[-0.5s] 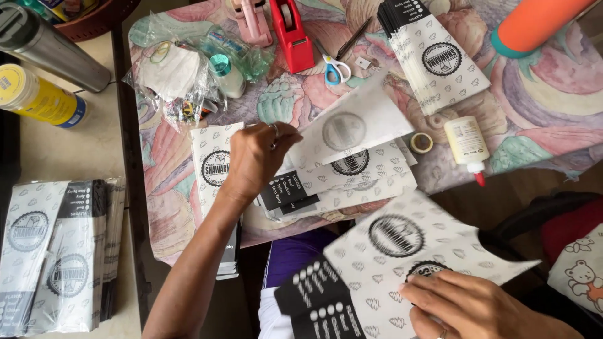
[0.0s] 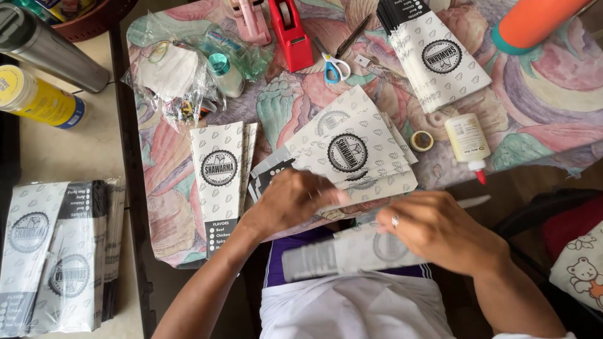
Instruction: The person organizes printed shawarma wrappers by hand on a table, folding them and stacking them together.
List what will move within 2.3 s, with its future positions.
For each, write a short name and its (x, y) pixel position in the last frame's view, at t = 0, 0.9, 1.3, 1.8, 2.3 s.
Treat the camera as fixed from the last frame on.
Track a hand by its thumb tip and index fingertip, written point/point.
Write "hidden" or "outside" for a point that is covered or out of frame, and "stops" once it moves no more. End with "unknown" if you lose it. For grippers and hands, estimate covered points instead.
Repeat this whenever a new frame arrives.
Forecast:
printed shawarma wrapper: (372, 247) (344, 160) (337, 140) (326, 186) hidden
printed shawarma wrapper: (377, 250) (384, 237) (456, 254) (353, 147) (342, 166)
left hand: (346, 205)/(338, 200) (304, 145)/(304, 145) (313, 150)/(307, 154) (244, 181)/(246, 173) (236, 194)/(223, 191)
right hand: (388, 217)/(393, 229) (385, 272)/(387, 266) (457, 331)/(442, 273) (366, 152)/(345, 155) (351, 199)/(343, 175)

